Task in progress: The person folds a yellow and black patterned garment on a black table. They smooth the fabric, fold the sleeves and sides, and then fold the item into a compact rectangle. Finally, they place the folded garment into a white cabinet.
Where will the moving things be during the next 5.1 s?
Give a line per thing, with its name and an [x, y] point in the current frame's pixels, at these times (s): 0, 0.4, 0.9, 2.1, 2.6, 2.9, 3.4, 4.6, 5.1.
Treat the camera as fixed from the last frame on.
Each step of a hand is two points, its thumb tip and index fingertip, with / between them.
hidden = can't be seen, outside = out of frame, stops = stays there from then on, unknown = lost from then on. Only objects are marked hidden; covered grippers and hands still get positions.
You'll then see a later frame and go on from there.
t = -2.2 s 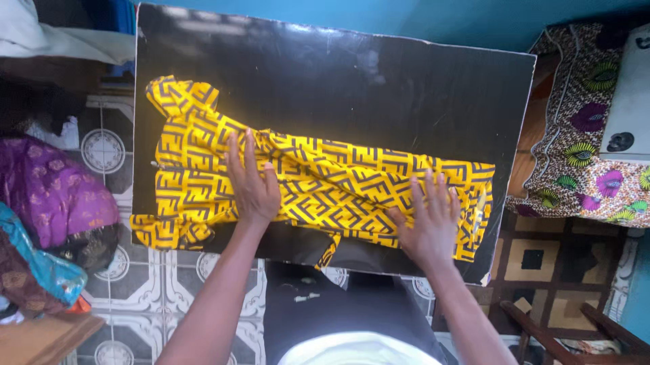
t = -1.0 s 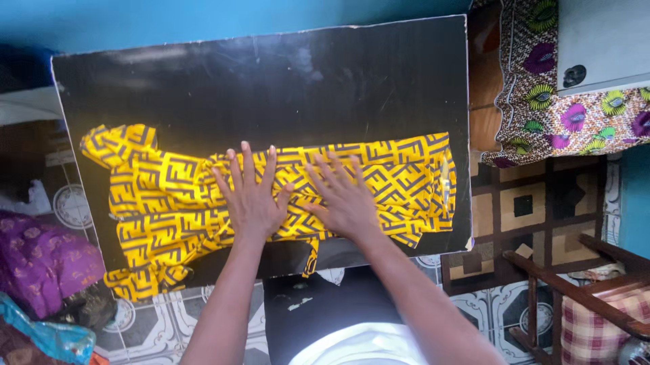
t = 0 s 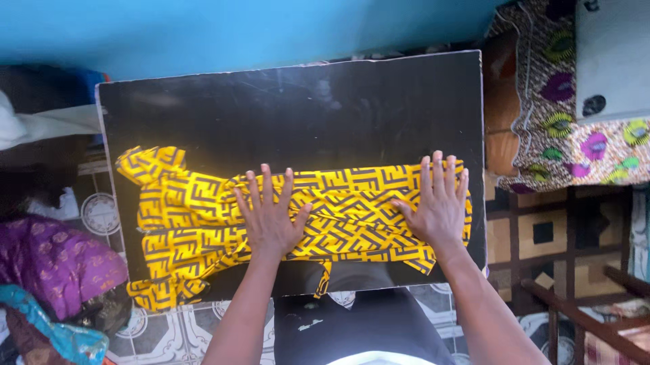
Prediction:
yellow and black patterned garment: [310, 213] [289, 218] [280, 204] [273, 217] [271, 213] [279, 210] [287, 208] [292, 211] [299, 219]
left hand: [308, 203]/[287, 169] [210, 218]/[174, 191] [170, 280]/[151, 291] [171, 267]/[146, 244] [191, 247]/[179, 221] [183, 238]/[176, 221] [162, 166]/[139, 163] [166, 216]/[147, 204] [178, 225]/[192, 229]
right hand: [391, 199]/[428, 157] [392, 192]/[426, 152] [272, 251]/[272, 238] [202, 263]/[210, 243] [213, 255]/[204, 240] [220, 263]/[203, 238] [212, 262]/[203, 236] [200, 260]/[189, 222] [215, 254]/[223, 216]

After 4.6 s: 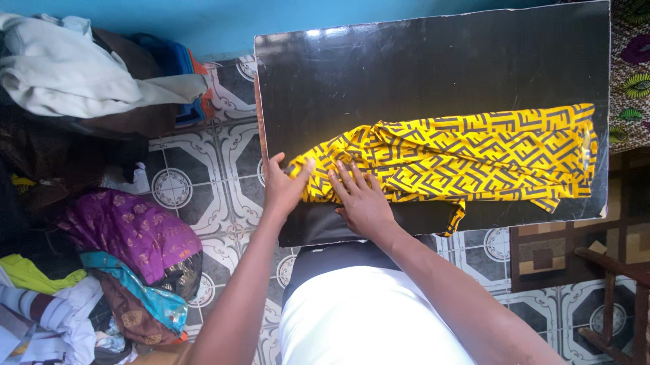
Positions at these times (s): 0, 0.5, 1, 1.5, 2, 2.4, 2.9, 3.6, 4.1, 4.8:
yellow and black patterned garment: [442, 160] [479, 159] [510, 164] [511, 163] [515, 167] [513, 161] [516, 163] [497, 159] [493, 163] [481, 166]
left hand: [308, 166]/[282, 157] [363, 163]/[363, 171] [433, 197]/[426, 148] [437, 201]/[430, 154] [441, 201]/[419, 153] [466, 184]/[449, 135] [454, 179]/[446, 138] [461, 180]/[445, 138] stops
right hand: [338, 211]/[332, 172] [370, 200]/[378, 163] [467, 181]/[464, 165] [475, 180]/[495, 161] [449, 187]/[459, 147] [451, 184]/[456, 145] [450, 179]/[460, 139] [554, 153]/[584, 122] [564, 166]/[613, 161] [520, 190]/[533, 171]

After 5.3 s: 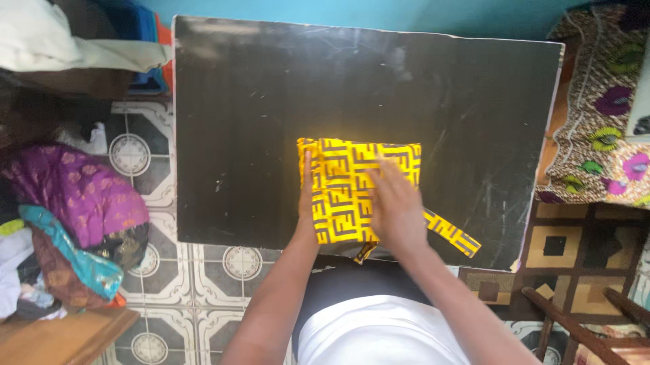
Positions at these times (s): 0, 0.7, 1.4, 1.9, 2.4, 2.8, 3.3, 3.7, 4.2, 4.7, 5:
yellow and black patterned garment: [357, 189] [350, 187] [350, 189] [358, 191] [395, 190] [459, 127] [410, 147] [400, 168] [383, 204] [387, 207] [383, 203]
left hand: [352, 199]/[346, 161] [318, 188]/[304, 172] [350, 206]/[335, 164] [322, 194]/[316, 165] [343, 186]/[330, 157] [336, 190]/[344, 185] [377, 197]/[367, 173] [373, 210]/[365, 177] [364, 243]/[349, 211] [387, 208]/[382, 173] [383, 203]/[368, 172]
right hand: [370, 198]/[369, 174] [334, 193]/[341, 156] [343, 199]/[349, 160] [401, 183]/[432, 164] [413, 199]/[418, 174] [457, 218]/[443, 159] [401, 228]/[401, 206] [466, 191]/[470, 185] [466, 101]/[522, 60] [393, 211]/[410, 174] [420, 208]/[456, 178]

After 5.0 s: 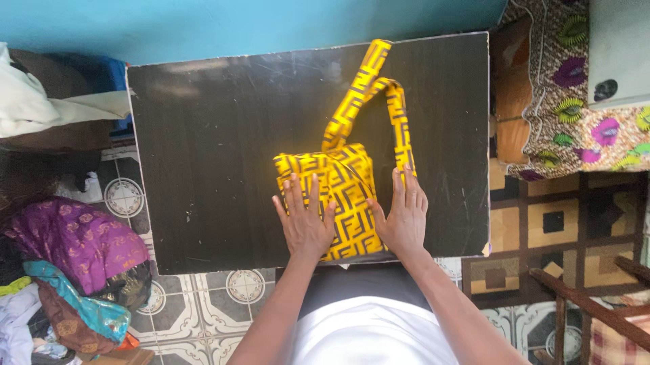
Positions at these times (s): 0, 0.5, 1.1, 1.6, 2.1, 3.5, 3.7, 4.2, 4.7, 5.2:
yellow and black patterned garment: [331, 205] [331, 205] [361, 200] [362, 194] [364, 194] [357, 210] [361, 213] [361, 216] [361, 209] [365, 212]
left hand: [333, 205]/[313, 178] [339, 203]/[332, 171] [341, 211]/[322, 188] [352, 203]/[346, 170] [347, 204]/[344, 170] [165, 233]/[155, 219] [210, 235]/[197, 212] [458, 292]/[470, 257] [324, 200]/[296, 196] [345, 207]/[340, 193]
right hand: [366, 204]/[393, 171] [340, 234]/[348, 199] [369, 224]/[391, 195] [363, 214]/[376, 178] [342, 206]/[354, 169] [371, 198]/[386, 160] [372, 197]/[387, 159] [402, 238]/[398, 204] [446, 203]/[462, 200] [424, 197]/[429, 185]

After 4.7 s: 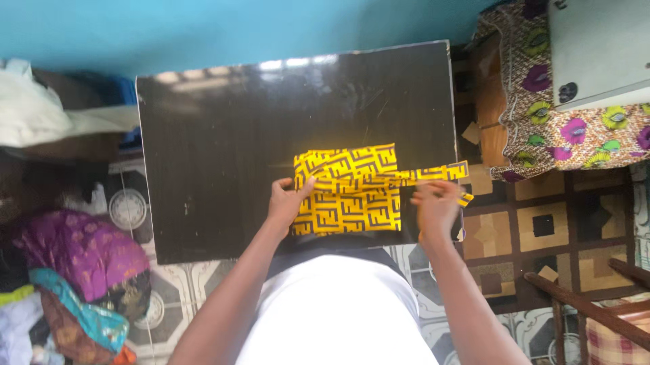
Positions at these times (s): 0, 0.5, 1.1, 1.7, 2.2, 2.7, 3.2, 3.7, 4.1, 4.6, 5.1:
yellow and black patterned garment: [347, 191] [349, 190] [350, 193] [355, 196] [381, 142] [353, 166] [352, 165] [336, 186] [333, 238] [313, 275] [334, 315]
left hand: [313, 182]/[290, 182] [329, 181]/[326, 173] [331, 186]/[328, 176] [309, 188]/[324, 171] [288, 168]/[311, 167] [331, 211]/[308, 196] [328, 205]/[324, 198] [291, 188]/[278, 175] [282, 234]/[300, 219] [271, 266]/[287, 251] [296, 295]/[311, 285]
right hand: [421, 183]/[436, 181] [401, 177]/[407, 169] [393, 181]/[407, 166] [419, 188]/[397, 174] [382, 188]/[375, 163] [360, 223]/[346, 185] [356, 219]/[344, 180] [353, 197]/[342, 187] [380, 227]/[359, 218] [364, 286]/[354, 267] [398, 334]/[378, 313]

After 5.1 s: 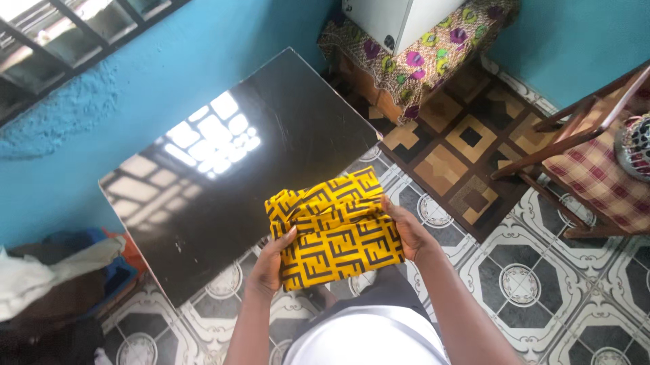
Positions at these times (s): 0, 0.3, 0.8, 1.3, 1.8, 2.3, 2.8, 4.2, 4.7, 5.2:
yellow and black patterned garment: [334, 228] [373, 226] [437, 191] [461, 141] [444, 88] [436, 24] outside outside outside outside
left hand: [294, 231]/[305, 224] [325, 223]/[343, 224] [385, 176]/[406, 180] [409, 125]/[426, 129] [398, 77]/[414, 82] [396, 11]/[413, 17] outside outside outside outside
right hand: [381, 199]/[365, 206] [419, 200]/[403, 207] [491, 171]/[467, 178] [513, 124]/[491, 130] [484, 72]/[470, 80] [480, 7]/[460, 22] outside outside outside outside

